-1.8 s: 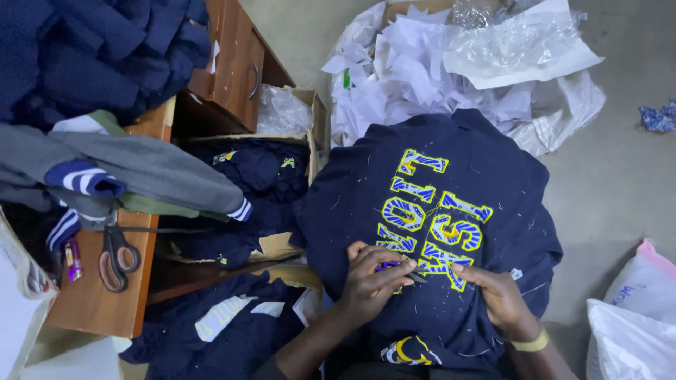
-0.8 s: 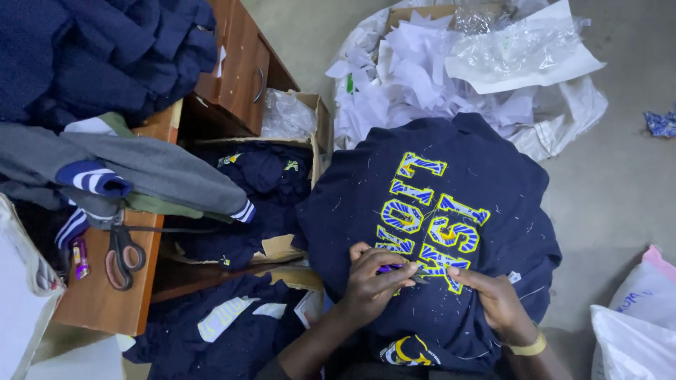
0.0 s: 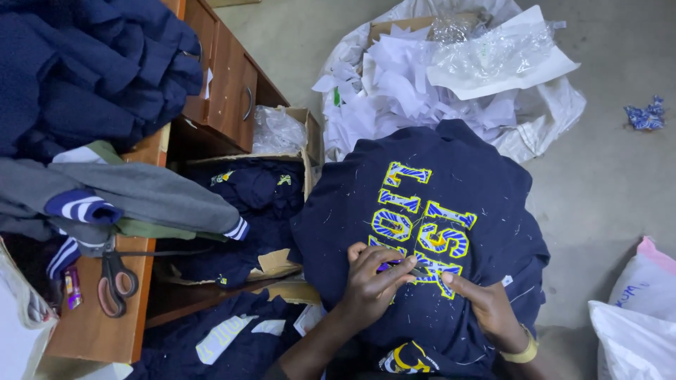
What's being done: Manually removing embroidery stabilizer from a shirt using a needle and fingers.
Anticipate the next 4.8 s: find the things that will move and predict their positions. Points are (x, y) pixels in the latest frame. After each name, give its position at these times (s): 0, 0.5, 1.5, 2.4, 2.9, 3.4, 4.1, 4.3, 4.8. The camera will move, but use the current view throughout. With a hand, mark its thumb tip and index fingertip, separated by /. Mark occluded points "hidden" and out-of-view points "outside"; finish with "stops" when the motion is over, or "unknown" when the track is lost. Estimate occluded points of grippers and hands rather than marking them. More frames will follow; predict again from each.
purple thread snips: (399, 267) (403, 268) (400, 258) (403, 252) (408, 251) (402, 252) (401, 250) (408, 245) (415, 238)
left hand: (413, 275)/(414, 259) (418, 276)/(422, 260) (416, 266)/(417, 250) (418, 257)/(418, 243) (427, 252)/(428, 244) (422, 258)/(419, 243) (418, 256)/(415, 239) (420, 250)/(418, 239) (423, 243)/(426, 235)
right hand: (454, 299)/(446, 275) (456, 292)/(446, 273) (459, 292)/(448, 274) (463, 287)/(445, 276) (462, 288)/(447, 276) stops

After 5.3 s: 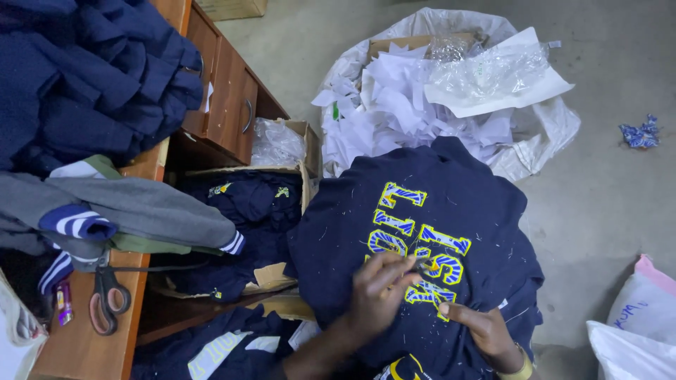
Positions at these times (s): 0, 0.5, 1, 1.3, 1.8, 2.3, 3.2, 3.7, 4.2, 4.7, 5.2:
purple thread snips: (410, 265) (416, 285) (416, 285) (417, 282) (418, 281) (413, 278) (409, 282) (410, 278) (411, 287) stops
left hand: (419, 275)/(413, 258) (429, 290)/(414, 275) (428, 284)/(421, 270) (427, 286)/(415, 274) (427, 282)/(421, 271) (422, 281)/(414, 269) (419, 290)/(406, 277) (416, 282)/(409, 270) (418, 293)/(409, 279) (418, 295)/(410, 283) (425, 293)/(415, 278)
right hand: (453, 319)/(442, 305) (455, 324)/(444, 310) (456, 321)/(445, 311) (462, 319)/(445, 311) (457, 322)/(445, 312) (460, 321)/(448, 311) (461, 324)/(452, 315) (462, 322)/(450, 313) stops

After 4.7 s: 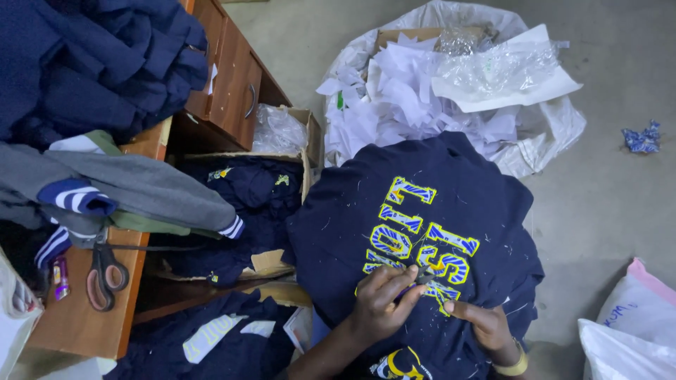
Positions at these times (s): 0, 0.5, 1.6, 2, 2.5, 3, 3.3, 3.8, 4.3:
purple thread snips: (418, 277) (420, 276) (433, 253) (430, 251) (432, 249) (438, 245) (443, 247) (459, 249) (440, 255)
left hand: (423, 285)/(416, 272) (429, 284)/(421, 268) (436, 261)/(434, 246) (433, 258)/(435, 246) (436, 259)/(435, 241) (438, 256)/(440, 240) (443, 257)/(448, 244) (451, 252)/(459, 246) (440, 268)/(444, 251)
right hand: (453, 314)/(446, 305) (455, 312)/(445, 305) (463, 304)/(459, 289) (466, 303)/(461, 292) (465, 279)/(475, 249) (483, 273)/(486, 253) (484, 272)/(484, 254) (485, 270)/(488, 252) (488, 258)/(483, 248)

